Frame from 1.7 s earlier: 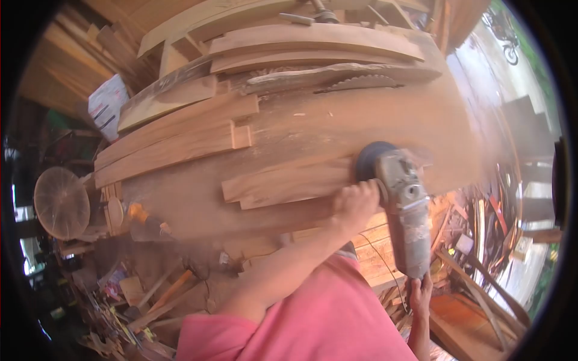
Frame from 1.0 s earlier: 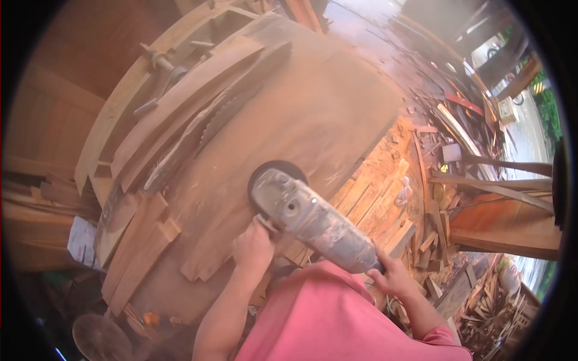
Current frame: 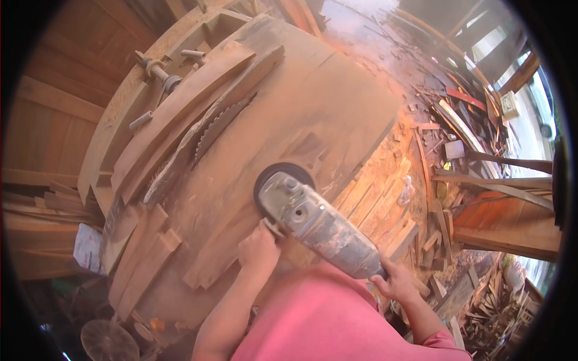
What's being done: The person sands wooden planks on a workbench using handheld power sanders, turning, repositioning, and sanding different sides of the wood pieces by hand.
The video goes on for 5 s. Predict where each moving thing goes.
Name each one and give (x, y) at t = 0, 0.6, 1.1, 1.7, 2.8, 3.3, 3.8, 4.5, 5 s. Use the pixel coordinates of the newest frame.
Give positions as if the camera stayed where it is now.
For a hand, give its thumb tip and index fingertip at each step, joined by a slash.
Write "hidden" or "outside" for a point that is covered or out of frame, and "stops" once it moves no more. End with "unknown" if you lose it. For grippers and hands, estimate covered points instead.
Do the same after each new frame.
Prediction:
large grey disc sander: (318, 226) (275, 262) (356, 145) (345, 104) (351, 95) stops
small orange disc sander: (156, 324) (156, 324) (156, 324) (156, 324) (156, 324) (159, 323) (156, 328) (191, 301) (179, 323)
notched wooden plank: (248, 217) (248, 217) (248, 217) (248, 217) (228, 234) (184, 305) (184, 305) (184, 305) (179, 295)
left hand: (274, 238)/(266, 227) (231, 278)/(224, 268) (346, 114)/(342, 104) (356, 133)/(353, 122) (229, 259)/(208, 252) (171, 317)/(175, 323) outside/(184, 332) (200, 310)/(182, 305) (201, 297)/(192, 291)
right hand: (370, 279)/(378, 246) (337, 307)/(331, 284) (371, 227)/(377, 217) (372, 169)/(364, 171) (280, 175)/(282, 143) (241, 281)/(242, 261) (177, 318)/(175, 305) (210, 299)/(206, 276) (202, 322)/(187, 303)

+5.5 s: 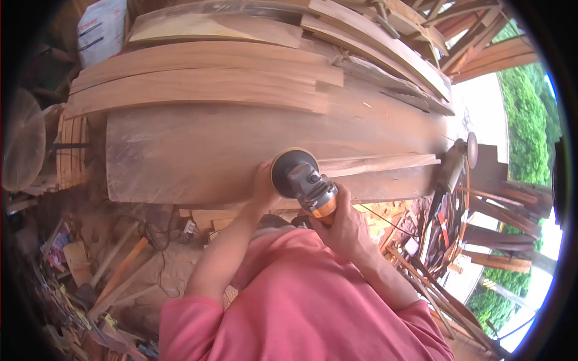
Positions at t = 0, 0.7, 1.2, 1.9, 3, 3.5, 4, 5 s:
small orange disc sander: (319, 200) (411, 182) (387, 186) (440, 179) (466, 199) (401, 203) (376, 219) (464, 187)
notched wooden plank: (357, 166) (379, 161) (399, 163) (387, 161) (395, 161) (390, 167) (379, 179) (372, 171)
left hand: (292, 180)/(295, 166) (291, 181)/(292, 160) (293, 178)/(292, 161) (288, 179)/(285, 162) (292, 179)/(280, 163) (288, 183)/(282, 166) (270, 192)/(282, 177) (269, 193)/(278, 176)
right hand: (314, 216)/(335, 184) (396, 197)/(414, 179) (379, 205)/(393, 181) (426, 194)/(437, 182) (452, 203)/(463, 196) (387, 219)/(403, 186) (366, 234)/(380, 198) (455, 192)/(463, 186)

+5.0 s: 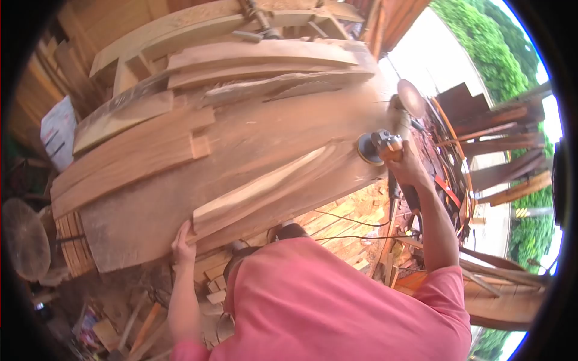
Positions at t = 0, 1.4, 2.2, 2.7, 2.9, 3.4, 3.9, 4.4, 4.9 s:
small orange disc sander: (390, 149) (202, 188) (110, 229) (111, 230) (113, 231) (113, 230) (113, 230) (108, 227) (108, 227)
notched wooden plank: (269, 185) (257, 182) (289, 160) (255, 55) (265, 59) stops
notched wooden plank with pale streak: (122, 119) (122, 119) (122, 119) (122, 119) (122, 119) (123, 122) (140, 131) (272, 174) (280, 174)
left hand: (190, 238)/(188, 223) (226, 280)/(199, 220) (130, 240)/(118, 246) (129, 237)/(113, 244) (130, 235)/(114, 244) (128, 235)/(112, 243) (128, 234)/(115, 242) (137, 200)/(122, 201) (209, 202)/(185, 199)
right hand: (388, 160)/(399, 146) (191, 201)/(205, 182) (281, 160)/(272, 150) (221, 50)/(221, 28) (152, 101)/(148, 83) (145, 120)/(150, 97) (171, 120)/(170, 105) (341, 164)/(334, 151) (342, 170)/(345, 140)

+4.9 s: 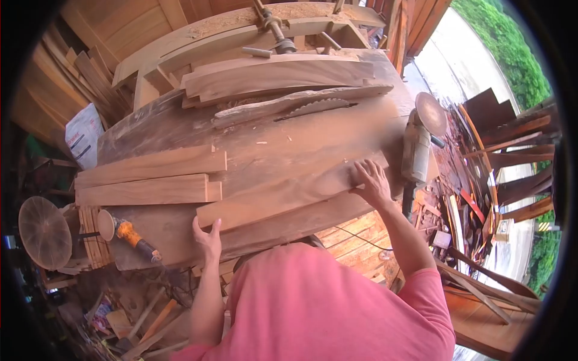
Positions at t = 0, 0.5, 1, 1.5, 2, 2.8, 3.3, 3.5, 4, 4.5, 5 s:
large grey disc sander: (416, 149) (426, 152) (435, 176) (449, 214) (414, 223) (379, 206) (334, 210) (352, 207) (319, 228) (247, 249) (200, 247)
left hand: (218, 220)/(197, 214) (218, 222)/(197, 213) (421, 188)/(420, 169) (444, 188)/(436, 179) (345, 230)/(333, 216) (331, 215)/(319, 206) (188, 192)/(177, 204) (179, 175)/(179, 188) (292, 252)/(276, 232) (242, 242)/(235, 235) (204, 239)/(203, 235)
right hand: (352, 193)/(356, 162) (405, 194)/(421, 189) (397, 224)/(400, 213) (392, 257)/(401, 243) (388, 276)/(379, 261) (391, 256)/(396, 232) (368, 264)/(378, 236) (386, 262)/(394, 237) (368, 271)/(375, 246) (332, 279)/(340, 251) (298, 283)/(309, 256)

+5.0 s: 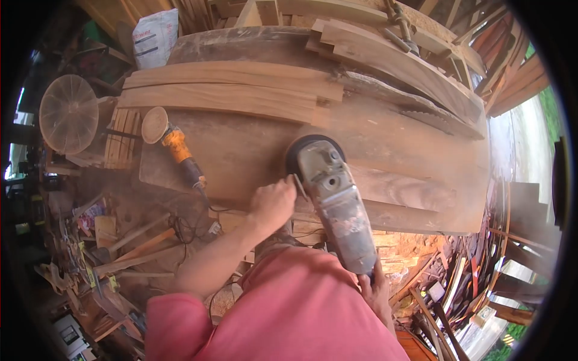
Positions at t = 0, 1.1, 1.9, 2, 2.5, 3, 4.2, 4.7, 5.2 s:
large grey disc sander: (337, 203) (416, 238) (371, 218) (399, 226) (446, 233) (456, 238) (427, 229) (354, 212) (365, 228)
left hand: (288, 191)/(287, 185) (392, 220)/(390, 216) (334, 207)/(330, 193) (372, 212)/(369, 201) (431, 213)/(430, 207) (447, 215)/(446, 210) (406, 212)/(406, 204) (306, 205)/(306, 190) (322, 218)/(321, 207)
right hand: (363, 274)/(381, 251) (414, 298)/(420, 284) (382, 287)/(399, 264) (398, 293)/(414, 274) (433, 292)/(444, 278) (443, 291)/(449, 281) (421, 293)/(432, 278) (372, 282)/(392, 256) (379, 292)/(396, 270)

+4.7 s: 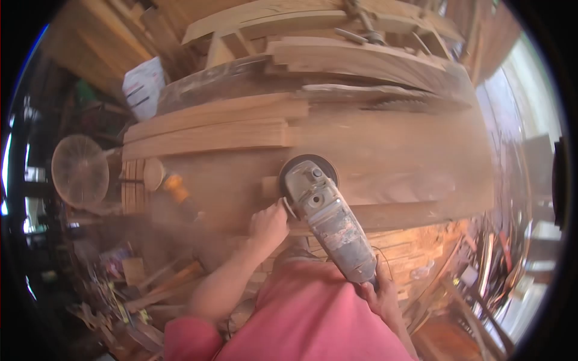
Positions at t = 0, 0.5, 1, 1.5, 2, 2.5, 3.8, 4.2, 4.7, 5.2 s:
large grey disc sander: (330, 218) (346, 234) (454, 227) (476, 218) (439, 222) (430, 227) (493, 169) (490, 181) (481, 179) (481, 179)
notched wooden plank with pale streak: (357, 190) (357, 190) (357, 190) (357, 190) (357, 190) (357, 190) (357, 190) (357, 190) (362, 177) (329, 184)
left hand: (284, 220)/(281, 206) (302, 229)/(299, 219) (419, 213)/(418, 206) (446, 199)/(445, 194) (387, 213)/(387, 206) (375, 214)/(375, 204) (493, 173)/(495, 171) (482, 208)/(478, 191) (316, 206)/(315, 172) (279, 211)/(272, 196)
right hand: (361, 284)/(379, 255) (373, 292)/(391, 268) (438, 292)/(448, 277) (462, 277)/(466, 266) (425, 292)/(437, 273) (421, 289)/(433, 268) (452, 236)/(450, 237) (463, 222)/(458, 225) (468, 222)/(471, 223) (350, 203)/(360, 178)

